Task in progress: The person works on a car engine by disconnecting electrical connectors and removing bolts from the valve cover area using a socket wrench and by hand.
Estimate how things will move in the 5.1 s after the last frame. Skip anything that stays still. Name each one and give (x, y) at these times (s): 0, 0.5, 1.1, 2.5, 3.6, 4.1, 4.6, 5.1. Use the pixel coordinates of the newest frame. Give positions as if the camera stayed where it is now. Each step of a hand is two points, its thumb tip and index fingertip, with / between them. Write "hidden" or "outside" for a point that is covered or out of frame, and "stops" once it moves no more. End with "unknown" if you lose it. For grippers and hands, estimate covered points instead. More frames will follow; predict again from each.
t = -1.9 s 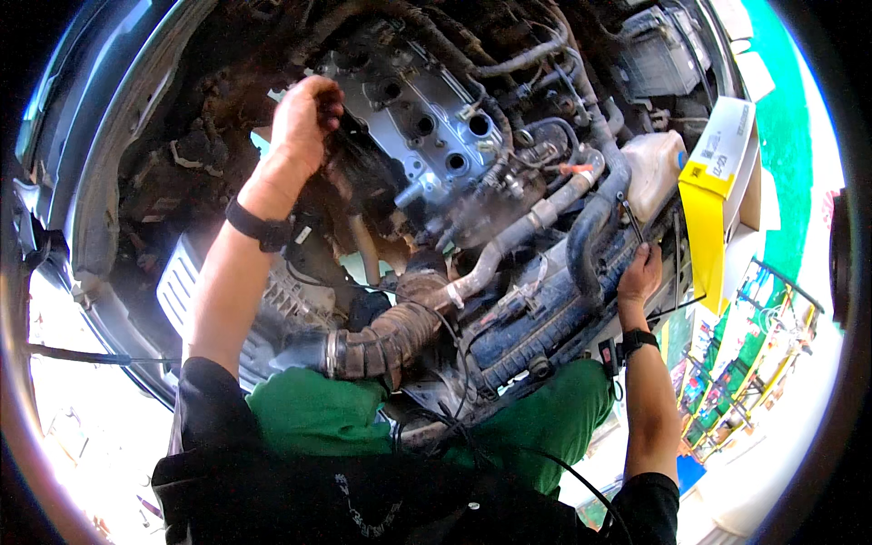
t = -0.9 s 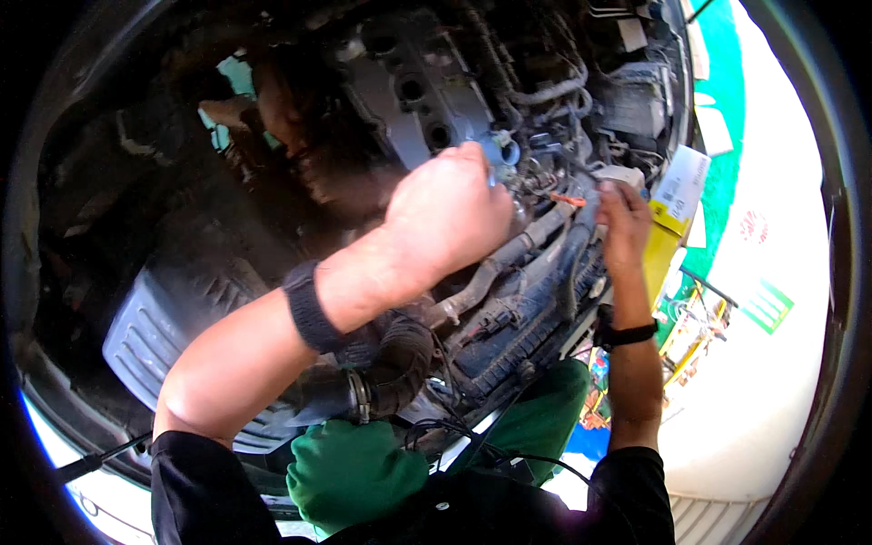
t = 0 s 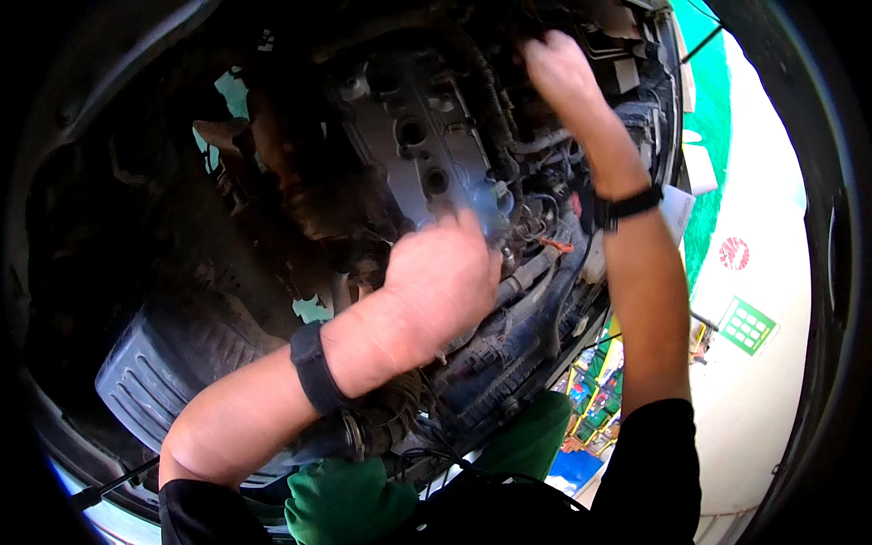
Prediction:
left hand: (492, 255)/(458, 241) (469, 290)/(448, 268) (457, 286)/(436, 265) (444, 290)/(438, 264) (438, 291)/(428, 266) (434, 290)/(426, 265) stops
right hand: (514, 51)/(511, 45) (471, 13)/outside (465, 14)/outside unknown

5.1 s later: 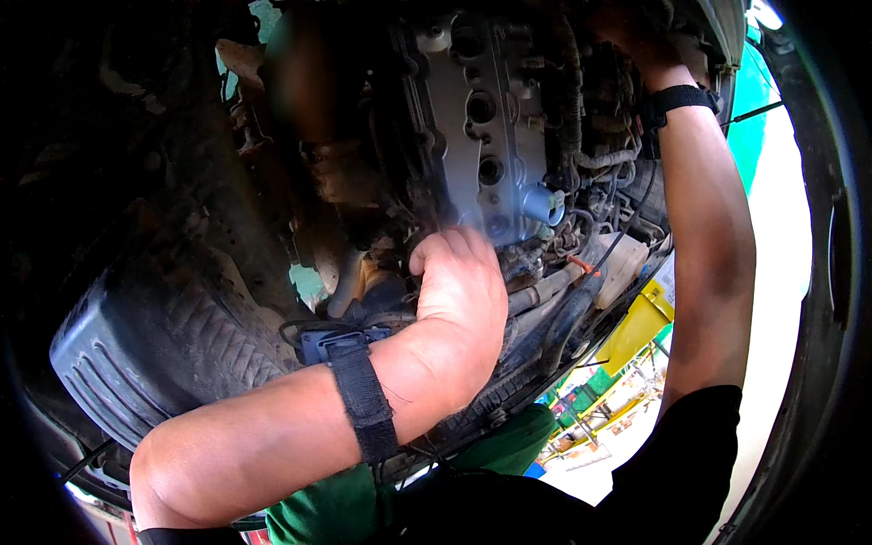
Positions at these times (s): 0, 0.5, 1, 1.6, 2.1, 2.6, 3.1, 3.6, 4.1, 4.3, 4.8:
left hand: (461, 290)/(454, 258) (460, 289)/(453, 259) (458, 287)/(450, 259) (462, 282)/(449, 252) (448, 277)/(436, 246) (455, 276)/(436, 243) (446, 278)/(435, 243) (456, 274)/(438, 239) (450, 280)/(432, 247) (456, 274)/(443, 242) (445, 285)/(431, 253)
right hand: (566, 4)/outside (575, 31)/(573, 17) (571, 17)/(566, 1) (571, 29)/(567, 9) outside (578, 30)/(570, 14) outside (594, 32)/(589, 18) (577, 32)/(585, 10) outside (521, 3)/outside

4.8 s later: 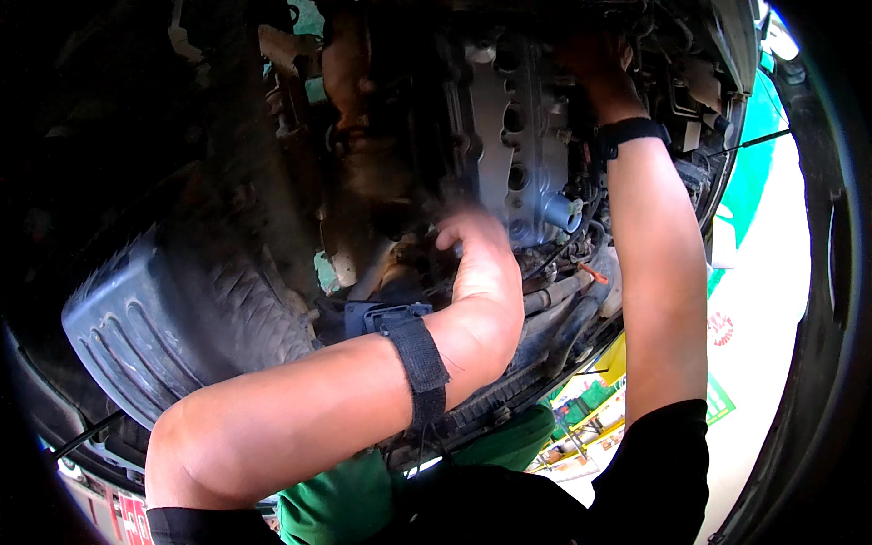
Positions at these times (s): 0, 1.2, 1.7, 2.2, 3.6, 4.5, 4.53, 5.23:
left hand: (471, 280)/(459, 248) (462, 293)/(468, 257) (452, 282)/(449, 244) (466, 276)/(456, 239) (451, 279)/(438, 243) (446, 267)/(433, 239) (449, 267)/(436, 240) (433, 269)/(429, 246)
right hand: (555, 21)/(554, 3) (564, 31)/(567, 12) (553, 12)/outside (582, 51)/(584, 28) (579, 33)/(575, 10) (568, 33)/outside (572, 33)/outside (617, 89)/(616, 78)

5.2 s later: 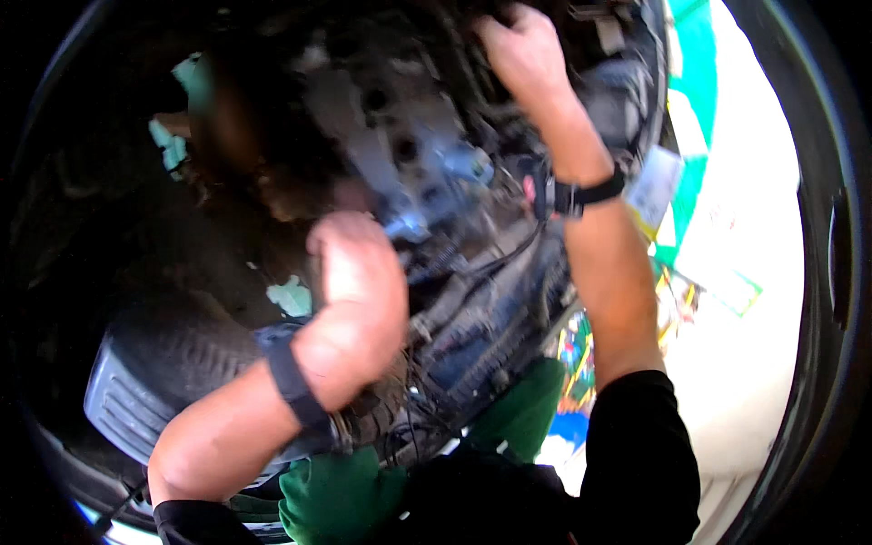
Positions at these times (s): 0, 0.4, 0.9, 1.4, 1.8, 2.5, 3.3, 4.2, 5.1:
ratchet socket wrench: hidden (617, 326) (641, 284) hidden hidden hidden hidden hidden hidden
T-handle socket wrench: hidden hidden hidden hidden hidden (703, 301) outside (652, 69) (643, 257)
left hand: (365, 266)/(355, 245) (344, 230)/(336, 202) (301, 209)/(293, 176) (303, 220)/(296, 180) (323, 235)/(313, 228) (349, 249)/(341, 213) (359, 247)/(342, 219) (357, 243)/(345, 209) (298, 215)/(292, 184)
right hand: (484, 20)/(486, 10) (619, 319)/(616, 305) (640, 284)/(643, 278) (641, 275)/(641, 274) (598, 293)/(611, 281) (681, 273)/(685, 268) outside (645, 45)/(630, 25) (644, 251)/(642, 251)

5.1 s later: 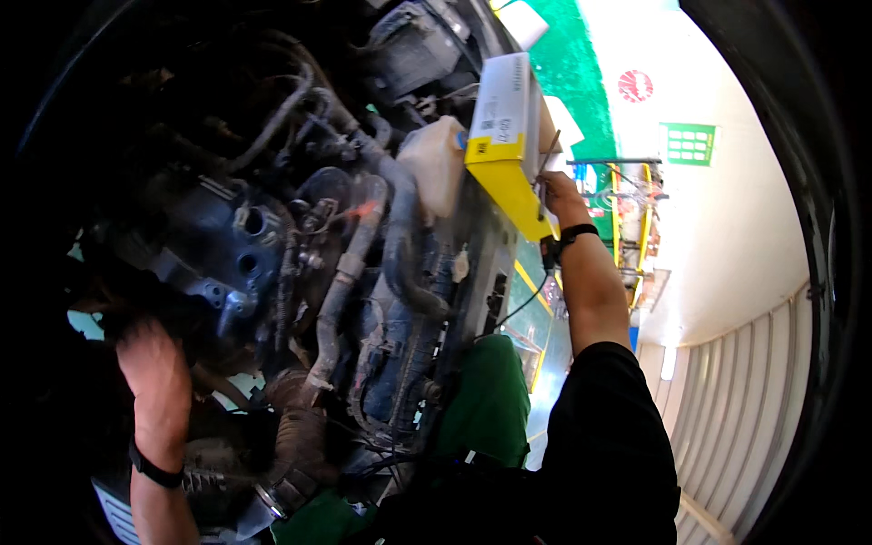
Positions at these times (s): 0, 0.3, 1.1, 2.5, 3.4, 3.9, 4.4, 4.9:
left hand: (168, 343)/(150, 322) (191, 331)/(172, 315) (196, 356)/(184, 334) (213, 317)/(186, 304) (229, 318)/(203, 296) (195, 352)/(187, 336) stops
right hand: (542, 170)/(540, 172) (584, 168)/(588, 168) (215, 264)/(216, 250) (184, 91)/(177, 72) (211, 64)/(207, 48) (172, 91)/(174, 70) (152, 104)/(156, 84) (152, 108)/(149, 88)

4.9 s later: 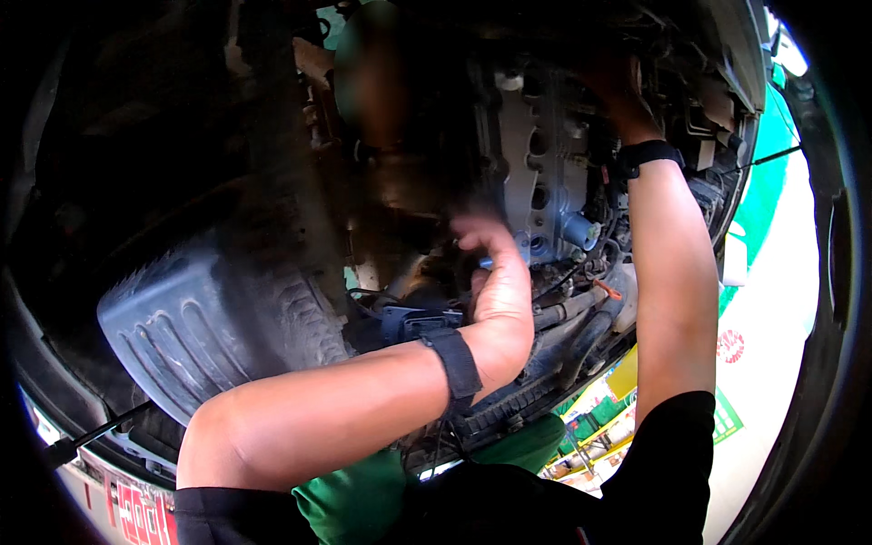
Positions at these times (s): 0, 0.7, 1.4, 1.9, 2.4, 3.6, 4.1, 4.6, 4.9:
left hand: (471, 263)/(463, 240) (471, 265)/(463, 242) (464, 264)/(459, 239) (434, 256)/(433, 235) (417, 191)/(426, 167) (588, 309)/(575, 287) (589, 383)/(591, 366) (574, 392)/(561, 366) (560, 369)/(537, 340)
right hand: (573, 53)/(580, 36) (578, 58)/(586, 39) (596, 63)/(594, 41) (616, 270)/(622, 259) (647, 394)/(647, 390) (630, 374)/(633, 372) (635, 338)/(636, 333) (627, 330)/(624, 327) (630, 343)/(625, 337)

